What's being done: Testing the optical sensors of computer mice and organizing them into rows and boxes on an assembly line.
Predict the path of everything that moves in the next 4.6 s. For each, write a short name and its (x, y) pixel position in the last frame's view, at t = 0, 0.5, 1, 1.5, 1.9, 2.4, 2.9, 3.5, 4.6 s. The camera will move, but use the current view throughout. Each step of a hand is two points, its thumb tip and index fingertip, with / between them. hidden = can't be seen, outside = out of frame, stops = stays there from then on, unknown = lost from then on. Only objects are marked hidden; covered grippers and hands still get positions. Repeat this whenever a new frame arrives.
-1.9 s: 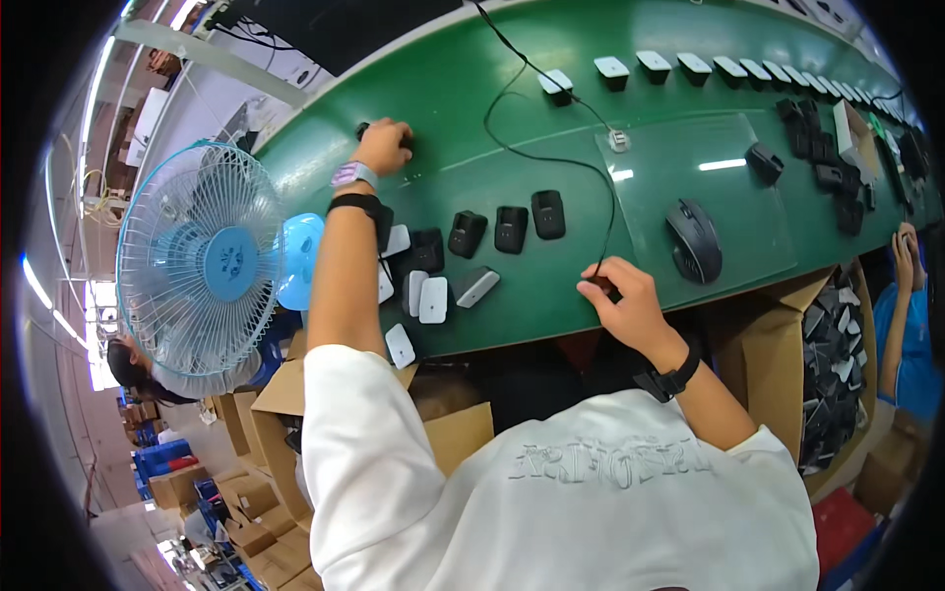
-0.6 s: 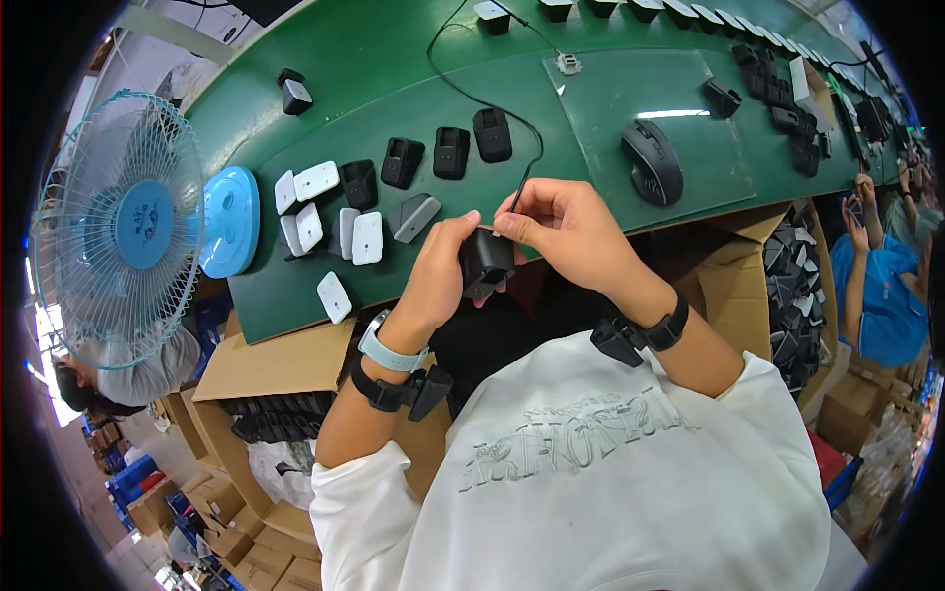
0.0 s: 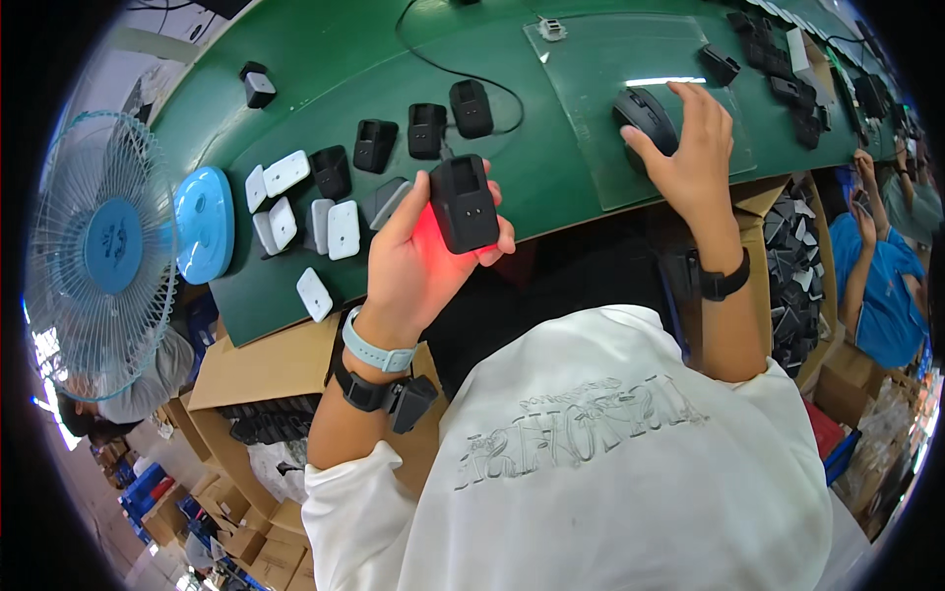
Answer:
black computer mouse: (647, 124) (570, 139) (497, 172) (670, 119) (678, 125) (678, 125) (678, 125) (678, 125) (513, 161)
black USB cable: (509, 92) (486, 85) (446, 47) (489, 82) (509, 73) (655, 54) (642, 52) (616, 86) (587, 69)
black charging dock with white base: (464, 204) (484, 191) (470, 210) (459, 226) (489, 184) (332, 50) stops
black charging dock with white base: (258, 90) (258, 90) (258, 90) (258, 90) (258, 90) (255, 89) (391, 136) (488, 249) (478, 192)
left hand: (417, 175)/(491, 175) (460, 187)/(470, 163) (442, 208)/(452, 155) (492, 246)/(479, 217) (494, 194)/(471, 149) (321, 49)/(279, 57) (410, 158)/(383, 122) (531, 258)/(494, 230) (472, 214)/(468, 157)
right hand: (632, 124)/(664, 87) (590, 137)/(571, 103) (492, 216)/(528, 112) (658, 128)/(678, 97) (512, 162)/(517, 164) (704, 127)/(697, 128) (525, 165)/(528, 151) (493, 219)/(501, 211) (511, 196)/(556, 118)

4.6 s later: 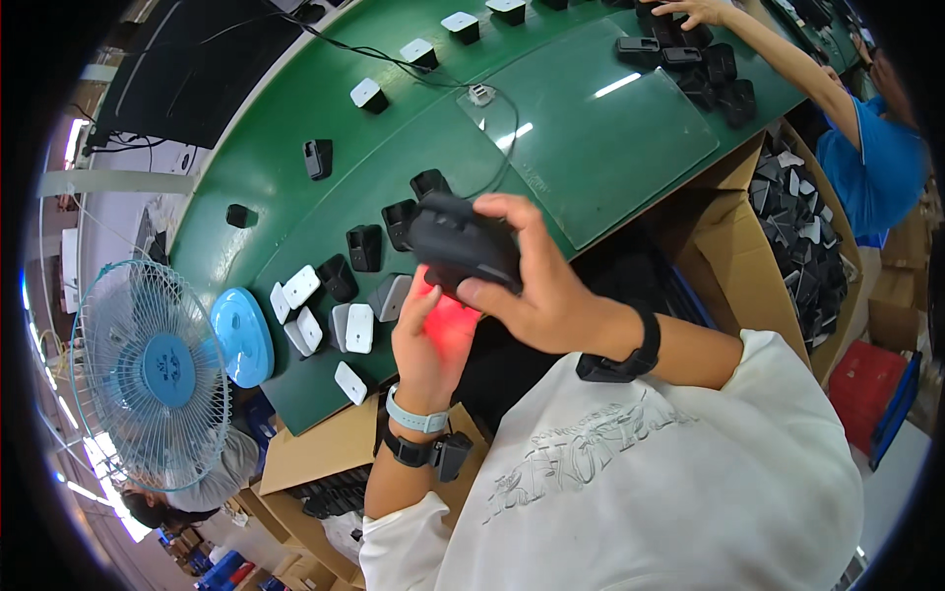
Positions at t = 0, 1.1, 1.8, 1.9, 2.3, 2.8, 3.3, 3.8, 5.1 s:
black computer mouse: (464, 247) (623, 137) (623, 137) (623, 137) (623, 137) (623, 137) (623, 137) (521, 213) (499, 250)
black USB cable: (514, 130) (537, 125) (549, 109) (565, 111) (545, 114) (579, 152) (564, 152) (527, 140) (519, 141)
black charging dock with white base: (446, 279) (477, 316) (269, 216) stops
black charging dock with white base: (238, 216) (238, 216) (223, 235) (229, 216) (354, 291) (501, 302) (472, 282) (489, 264) (475, 285)
left hand: (451, 295)/(439, 244) (487, 303)/(458, 282) (236, 222)/(223, 227) (247, 213)/(232, 217) (335, 280)/(343, 258) (518, 301)/(478, 267) (503, 283)/(473, 267) (480, 276)/(470, 224) (477, 312)/(447, 248)
right hand: (475, 274)/(491, 195) (508, 250)/(511, 245) (531, 223)/(533, 218) (532, 225)/(535, 218) (488, 251)/(482, 240) (505, 276)/(508, 264) (571, 188)/(581, 166) (536, 229)/(524, 191) (491, 292)/(507, 218)

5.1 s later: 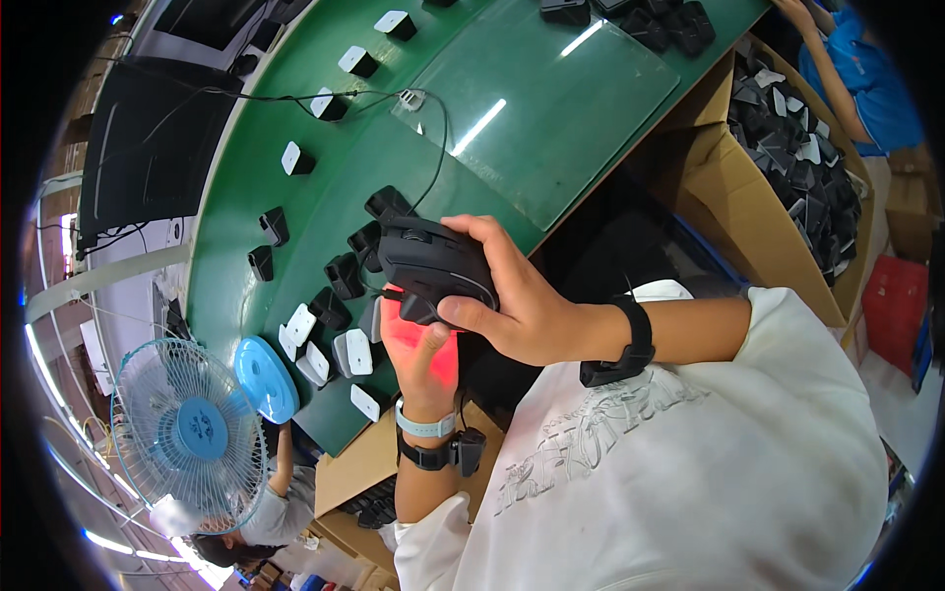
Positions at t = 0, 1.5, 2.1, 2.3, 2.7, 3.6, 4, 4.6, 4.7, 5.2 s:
black computer mouse: (437, 264) (565, 106) (565, 106) (565, 106) (565, 106) (565, 106) (565, 106) (573, 97) (577, 91) (435, 228)
black USB cable: (444, 140) (458, 123) (487, 80) (488, 83) (497, 97) (474, 122) (471, 124) (463, 127) (453, 129) (390, 163)
black charging dock with white base: (419, 306) (445, 309) (236, 315) stops
black charging dock with white base: (372, 318) (372, 318) (372, 318) (372, 318) (389, 297) (461, 299) (451, 302) (478, 297) (462, 294) (431, 285)
left hand: (439, 325)/(408, 264) (472, 304)/(438, 281) (238, 308)/(227, 319) (238, 297)/(222, 307) (402, 309)/(385, 296) (496, 313)/(445, 280) (490, 307)/(442, 281) (492, 295)/(488, 270) (471, 286)/(468, 262) (457, 297)/(407, 263)
right hand: (444, 305)/(448, 224) (454, 267)/(458, 259) (493, 205)/(500, 198) (488, 213)/(493, 206) (482, 232)/(485, 224) (480, 250)/(485, 251) (475, 263)/(479, 262) (578, 107)/(585, 62) (577, 111)/(581, 64) (448, 244)/(437, 210)

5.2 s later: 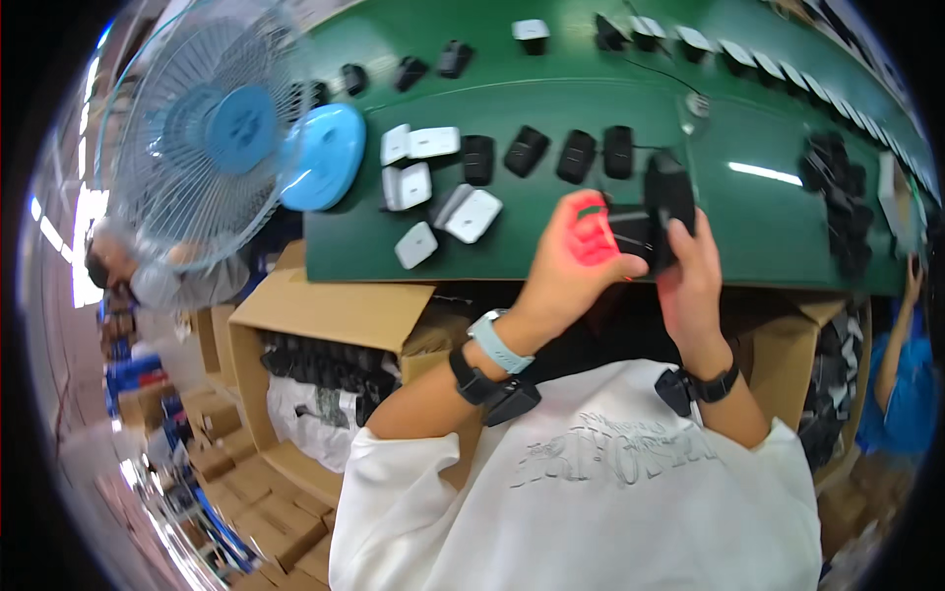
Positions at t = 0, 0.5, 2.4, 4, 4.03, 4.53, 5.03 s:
black computer mouse: (669, 204) (688, 216) (774, 221) stops
black USB cable: (694, 136) (714, 150) (749, 170) (748, 164) (748, 164) (739, 180) (763, 156)
black charging dock with white base: (472, 216) (472, 216) (472, 216) (577, 249) (595, 250) (613, 257) (629, 245)
left hand: (639, 264)/(608, 200) (614, 258)/(611, 199) (335, 66)/(334, 63) (572, 258)/(567, 199) (580, 255)/(580, 197) (610, 303)/(601, 235) (614, 231)/(629, 224)
right hand: (669, 224)/(666, 192) (667, 253)/(718, 201) (662, 224)/(677, 232) (676, 234)/(681, 228) (673, 237)/(676, 231) (661, 266)/(665, 272) (685, 220)/(703, 199)

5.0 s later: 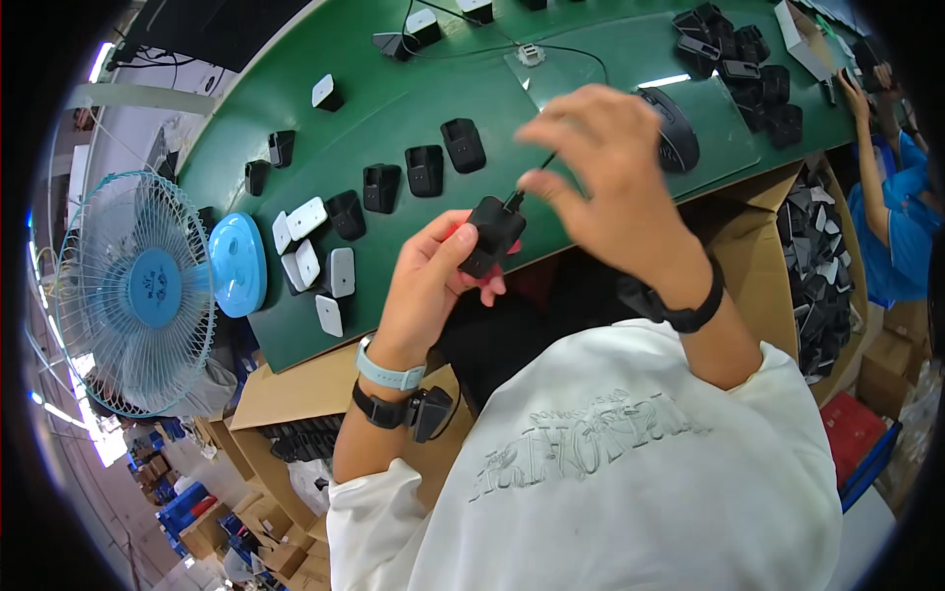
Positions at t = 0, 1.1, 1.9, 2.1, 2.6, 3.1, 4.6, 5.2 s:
black computer mouse: (672, 130) (525, 175) (661, 135) stops
black USB cable: (602, 71) (528, 76) (554, 95) (589, 66) (615, 84) (589, 103) (617, 97) (617, 97)
black charging dock with white base: (490, 236) (473, 237) (479, 263) (464, 248) (407, 235) stops
black charging dock with white base: (341, 272) (341, 272) (341, 272) (341, 272) (340, 263) (458, 245) (811, 208) hidden
black charging dock with white base: (329, 315) (329, 315) (329, 315) (329, 315) (329, 315) (329, 315) (299, 318) (324, 275)
left hand: (463, 233)/(488, 213) (457, 259)/(464, 207) (503, 261)/(487, 244) (475, 249)/(455, 234) (354, 273)/(326, 253) (468, 282)/(420, 245) (332, 311)/(297, 317) (348, 288)/(317, 275)
right hand: (537, 184)/(548, 153) (523, 217)/(542, 139) (492, 252)/(498, 235) (525, 192)/(527, 192) (566, 194)/(566, 191) (512, 214)/(504, 213) (789, 209)/(809, 190) (598, 219)/(598, 196)

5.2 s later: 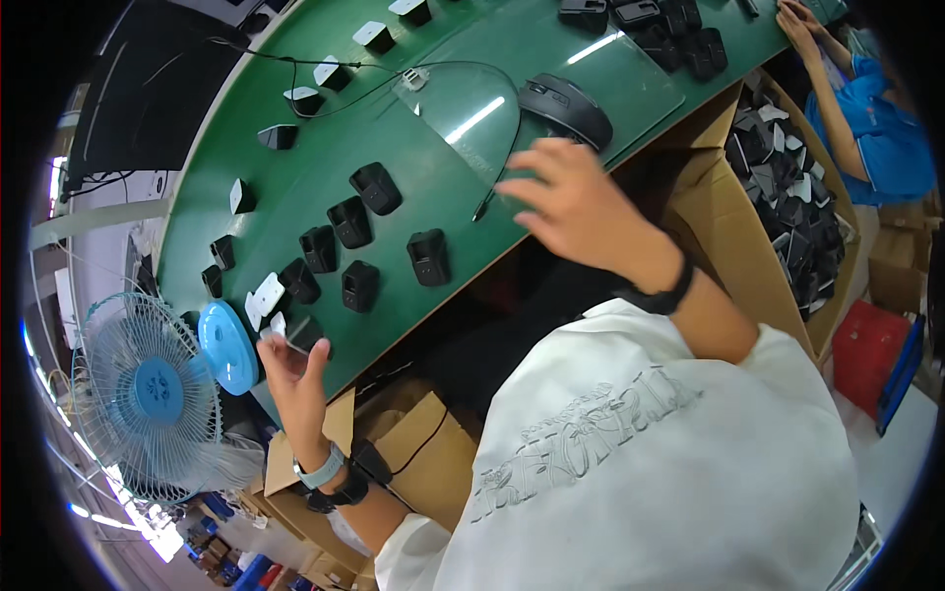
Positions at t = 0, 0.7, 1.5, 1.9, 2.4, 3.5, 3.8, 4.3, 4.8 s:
black computer mouse: (565, 112) (565, 112) (565, 112) (509, 152) (392, 246) (528, 128) stops
black USB cable: (511, 86) (459, 101) (469, 95) (417, 104) (405, 101) (408, 134) (494, 55) (492, 59) (466, 66)
black charging dock with white base: (300, 337) (397, 294) (413, 274) (408, 257) (388, 282) (409, 318) (351, 327) (352, 310) (352, 310)
black charging dock with white base: (279, 332) (279, 332) (279, 332) (279, 332) (279, 332) (279, 332) (279, 332) (279, 328) (296, 320)
left hand: (320, 344)/(292, 339) (356, 287)/(381, 249) (372, 254)/(413, 246) (408, 268)/(393, 225) (416, 290)/(387, 234) (418, 322)/(385, 308) (371, 323)/(339, 322) (304, 327)/(278, 327) (333, 319)/(296, 304)
right hand: (529, 218)/(520, 196) (425, 227)/(416, 225) (448, 208)/(433, 189) (499, 151)/(501, 118) (399, 288)/(401, 190) (411, 289)/(412, 271) (475, 135)/(473, 143) (492, 171)/(491, 170) (445, 213)/(447, 210)

